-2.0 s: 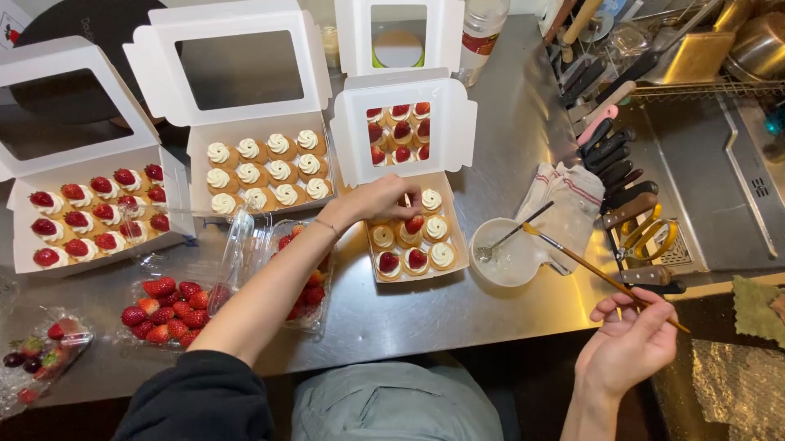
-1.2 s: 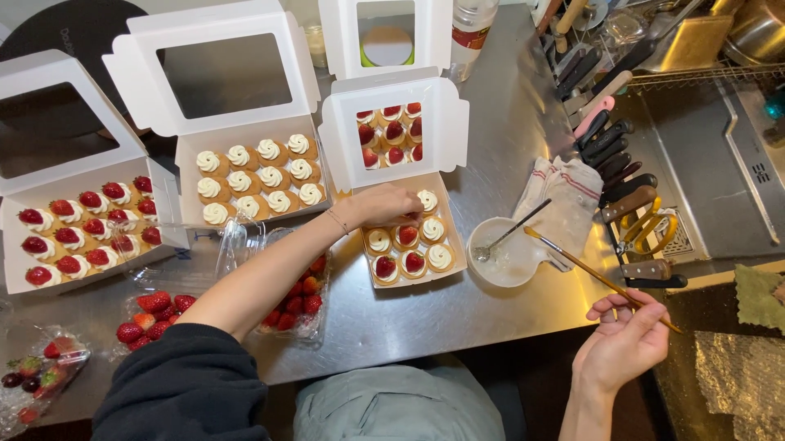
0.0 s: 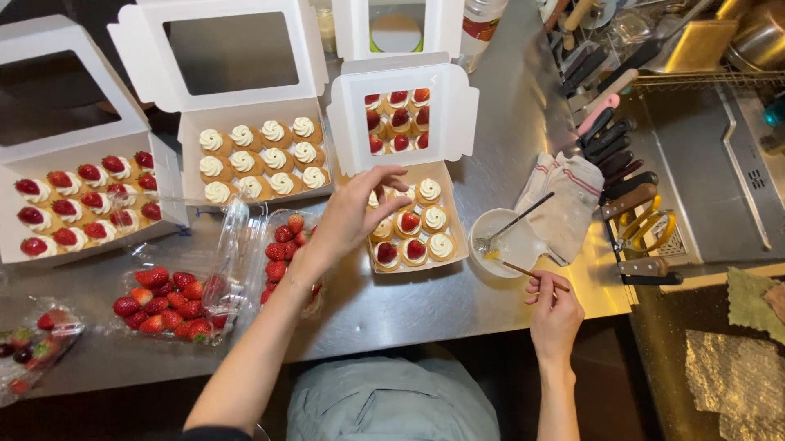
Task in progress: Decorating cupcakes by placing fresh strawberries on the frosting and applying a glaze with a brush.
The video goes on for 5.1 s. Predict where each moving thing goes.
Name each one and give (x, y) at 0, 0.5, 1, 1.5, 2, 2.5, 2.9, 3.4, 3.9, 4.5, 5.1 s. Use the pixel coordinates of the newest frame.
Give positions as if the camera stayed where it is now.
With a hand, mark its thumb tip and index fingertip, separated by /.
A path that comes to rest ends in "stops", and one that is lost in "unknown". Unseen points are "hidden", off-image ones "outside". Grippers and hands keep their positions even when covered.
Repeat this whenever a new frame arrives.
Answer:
wooden-handled glaze brush: (527, 272) (559, 252) (536, 235) (479, 247) (478, 236) (489, 233) (394, 217) (446, 216) (444, 197) (487, 215) (504, 268)
strawberry: hidden hidden hidden hidden hidden (141, 273) (321, 273) (441, 288) (439, 265) (431, 247) (401, 221)
left hand: (408, 205)/(404, 173) (120, 324)/(123, 317) (186, 287)/(164, 265) (244, 315)/(221, 305) (189, 263)/(148, 252) (153, 286)/(139, 262) (333, 285)/(314, 258) (440, 296)/(433, 269) (447, 280)/(433, 252) (416, 241)/(415, 233) (393, 218)/(395, 216)
right hand: (548, 276)/(533, 276) (606, 256)/(590, 259) (574, 273)/(569, 271) (520, 268)/(513, 267) (521, 256)/(514, 252) (539, 248)/(520, 246) (461, 230)/(438, 229) (526, 240)/(494, 230) (509, 220)/(485, 213) (562, 233)/(528, 224) (564, 293)/(534, 280)

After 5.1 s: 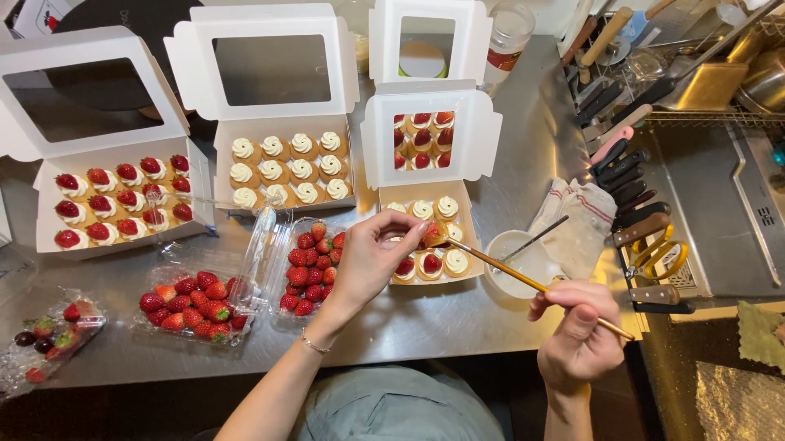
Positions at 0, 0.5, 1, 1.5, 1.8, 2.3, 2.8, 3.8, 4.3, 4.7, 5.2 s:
wooden-handled glaze brush: (530, 283) (509, 287) (487, 291) (485, 286) (538, 252) (607, 266) (653, 329) (566, 300) (557, 287) (487, 225) (382, 280)
strawberry: (430, 234) (422, 227) (415, 222) (406, 218) (417, 228) (446, 217) (457, 258) stops
left hand: (424, 230)/(424, 229) (415, 221)/(416, 220) (407, 215)/(406, 216) (400, 212)/(400, 213) (411, 221)/(410, 219) (440, 207)/(440, 203) (463, 252)/(456, 249) (464, 255)/(462, 254) (385, 342)/(386, 343) (192, 314)/(193, 291) (218, 295)/(209, 274)
right hand: (589, 309)/(558, 297) (551, 316)/(521, 303) (516, 332)/(498, 309) (516, 328)/(497, 304) (603, 267)/(569, 260) (680, 281)/(637, 278) (717, 364)/(678, 349) (602, 314)/(580, 309) (587, 288)/(566, 290) (531, 237)/(514, 238) (427, 300)/(408, 293)

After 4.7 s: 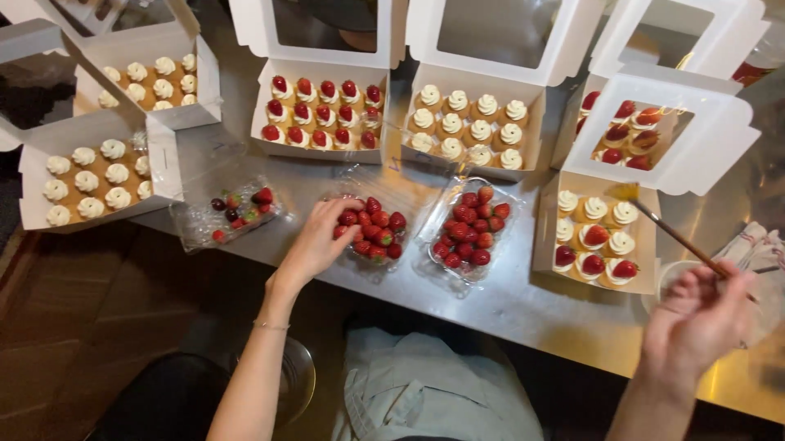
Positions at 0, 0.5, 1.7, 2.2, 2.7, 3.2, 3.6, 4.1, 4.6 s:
wooden-handled glaze brush: (684, 243) (561, 259) (479, 200) (571, 215) outside (772, 281) (759, 267) (737, 260) (607, 142)
strawberry: hidden hidden (388, 222) (545, 280) (633, 226) (628, 198) (633, 195) (615, 177) (445, 169)
left hand: (360, 229)/(363, 210) (368, 221)/(365, 200) (386, 227)/(388, 202) (543, 290)/(539, 264) (622, 215)/(617, 214) (620, 192)/(614, 191) (626, 190)/(618, 192) (606, 169)/(596, 173) (429, 168)/(422, 169)
right hand: (744, 272)/(720, 266) (615, 294)/(592, 281) (544, 244)/(520, 230) (659, 265)/(619, 246) outside outside/(782, 299) outside/(773, 287) (775, 298)/(742, 275) (686, 124)/(631, 138)

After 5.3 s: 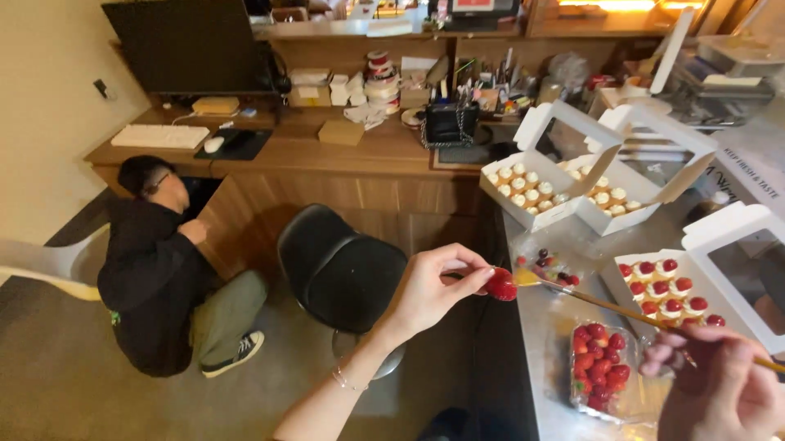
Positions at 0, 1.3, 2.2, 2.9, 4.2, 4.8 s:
wooden-handled glaze brush: (650, 321) outside (626, 249) outside outside outside
strawberry: (500, 284) (770, 339) (570, 140) outside outside outside
left hand: (490, 275)/(487, 274) (716, 335)/(712, 331) (557, 156)/(557, 157) outside outside outside
right hand: (744, 340)/(693, 333) outside (665, 286)/(640, 287) outside unknown

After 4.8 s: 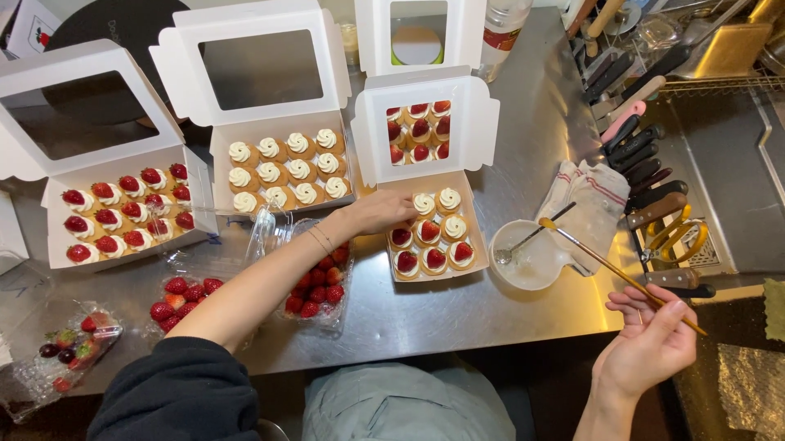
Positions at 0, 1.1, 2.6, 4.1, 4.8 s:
wooden-handled glaze brush: (621, 273) (590, 262) (316, 182) outside (217, 266)
strawberry: hidden hidden hidden outside (257, 330)
left hand: (412, 226)/(400, 223) (308, 306)/(303, 288) (322, 269)/(298, 253) outside (268, 345)/(240, 329)
right hand: (679, 299)/(647, 290) (641, 278)/(618, 273) (353, 151)/(337, 166) (110, 404)/(106, 425) (288, 229)/(263, 243)

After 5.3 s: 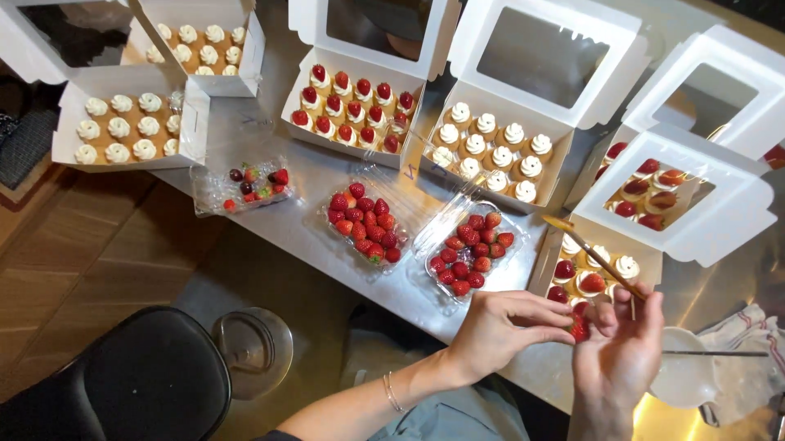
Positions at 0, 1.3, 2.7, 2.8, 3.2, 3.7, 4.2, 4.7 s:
wooden-handled glaze brush: (601, 261) (681, 297) (669, 295) (672, 297) (667, 306) (653, 304) (731, 291) outside
strawberry: (580, 322) (628, 334) (556, 240) (556, 236) (566, 232) (574, 225) (606, 239) (668, 261)
left hand: (572, 341)/(574, 319) (612, 329)/(612, 321) (544, 235)/(545, 232) (544, 232)/(544, 231) (558, 227)/(557, 225) (564, 219)/(561, 220) (593, 232)/(591, 226) (665, 251)/(664, 249)
right hand: (657, 294)/(637, 290) (751, 334)/(731, 327) (747, 322)/(698, 314) (742, 324)/(696, 314) (718, 349)/(681, 328) (692, 351)/(665, 324) outside/(759, 307) outside

